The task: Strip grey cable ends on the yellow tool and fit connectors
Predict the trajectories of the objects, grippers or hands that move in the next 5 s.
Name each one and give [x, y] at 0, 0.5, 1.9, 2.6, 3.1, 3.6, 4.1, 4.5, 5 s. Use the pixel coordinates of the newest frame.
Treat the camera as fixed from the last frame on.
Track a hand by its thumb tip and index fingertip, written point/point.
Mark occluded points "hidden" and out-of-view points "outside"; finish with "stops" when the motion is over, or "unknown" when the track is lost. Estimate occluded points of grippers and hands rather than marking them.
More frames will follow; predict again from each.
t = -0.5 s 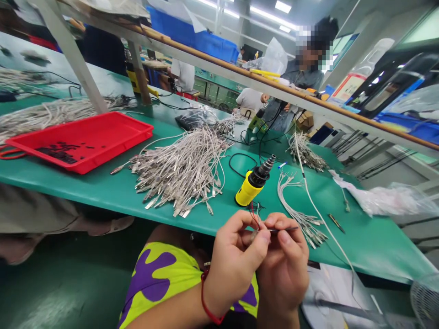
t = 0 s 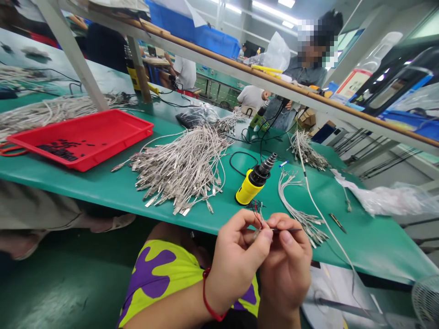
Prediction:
grey cable with stripped wire ends: [265, 229] [269, 231] [269, 239] [270, 242] [268, 240] [272, 236] [269, 235] stops
left hand: [272, 230]/[266, 232] [272, 234]/[269, 234] [271, 243]/[273, 241] [274, 246]/[274, 246] [273, 243]/[270, 245] [276, 244]/[272, 243] [273, 241]/[273, 234] [266, 236]/[267, 234] [267, 239]/[271, 237]
right hand: [283, 233]/[282, 231] [285, 233]/[283, 232] [286, 240]/[287, 239] [281, 240]/[285, 239] [279, 241]/[282, 240] [280, 239]/[282, 239] [282, 236]/[283, 235] stops

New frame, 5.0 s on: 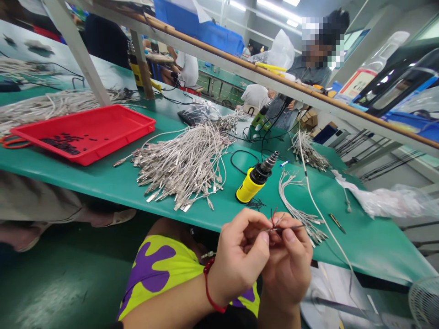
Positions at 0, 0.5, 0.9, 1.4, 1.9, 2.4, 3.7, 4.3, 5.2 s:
left hand: [269, 234]/[273, 232] [266, 228]/[264, 222] [267, 228]/[263, 220] [267, 229]/[263, 226] [271, 235]/[265, 236] [277, 242]/[267, 241] [268, 238]/[267, 235] [269, 235]/[274, 230] [276, 239]/[271, 230]
right hand: [285, 230]/[283, 230] [276, 228]/[275, 226] [279, 226]/[285, 220] [271, 227]/[277, 219] [278, 230]/[282, 227] [287, 237]/[285, 233] [288, 245]/[284, 239] [282, 241]/[280, 238] [285, 234]/[286, 234]

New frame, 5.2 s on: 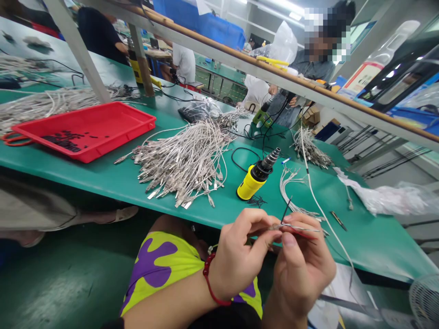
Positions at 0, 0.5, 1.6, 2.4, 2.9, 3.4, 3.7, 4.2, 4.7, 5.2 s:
left hand: [277, 236]/[272, 227] [276, 236]/[277, 229] [272, 235]/[281, 230] [277, 238]/[275, 230] [277, 238]/[277, 233] [278, 238]/[277, 233] [279, 235]/[276, 229] [281, 231]/[283, 222] stops
right hand: [286, 231]/[288, 231] [286, 229]/[288, 229] [280, 225]/[284, 229] [288, 236]/[288, 231] [288, 235]/[289, 234] [290, 237]/[290, 234] [303, 231]/[301, 219] [289, 236]/[295, 239] [290, 235]/[294, 239] [293, 236]/[295, 239]

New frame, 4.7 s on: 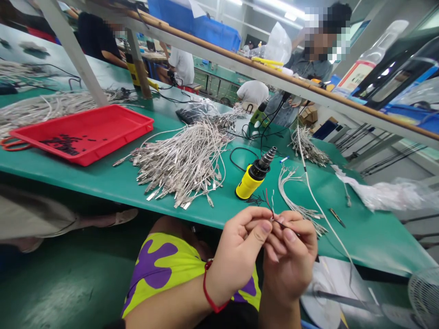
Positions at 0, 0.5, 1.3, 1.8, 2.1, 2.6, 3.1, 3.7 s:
left hand: [275, 223]/[275, 218] [276, 224]/[277, 219] [279, 232]/[253, 199] [268, 223]/[263, 209] [264, 220]/[259, 213] [270, 219]/[272, 224] [274, 220]/[276, 224] [274, 224]/[277, 217]
right hand: [285, 230]/[289, 233] [288, 231]/[290, 234] [274, 235]/[279, 229] [259, 236]/[255, 232] [261, 235]/[256, 239] [273, 231]/[269, 228] [281, 216]/[276, 205] [278, 225]/[279, 215]

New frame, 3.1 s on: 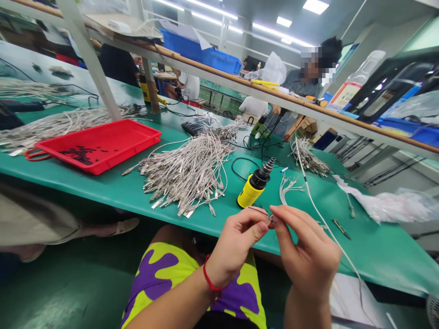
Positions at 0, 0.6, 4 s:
grey cable with stripped wire ends: [270, 221] [271, 224] [286, 176]
right hand: [277, 221]/[271, 210] [275, 230]/[276, 220] [286, 163]/[279, 175]

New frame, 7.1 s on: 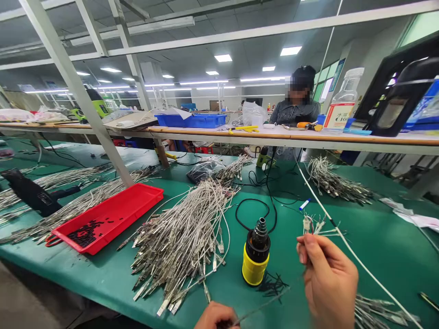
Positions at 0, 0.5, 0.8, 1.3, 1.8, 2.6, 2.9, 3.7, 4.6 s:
grey cable with stripped wire ends: [307, 256] [307, 268] [301, 261] [297, 255] [297, 255] [296, 262] [296, 266] [296, 275] outside
right hand: [304, 240]/[301, 238] [287, 250]/[277, 236] [279, 244]/[269, 235] [275, 239]/[269, 235] [275, 240]/[269, 237] [276, 248]/[269, 243] [276, 250]/[268, 246] [280, 264]/[266, 254] unknown

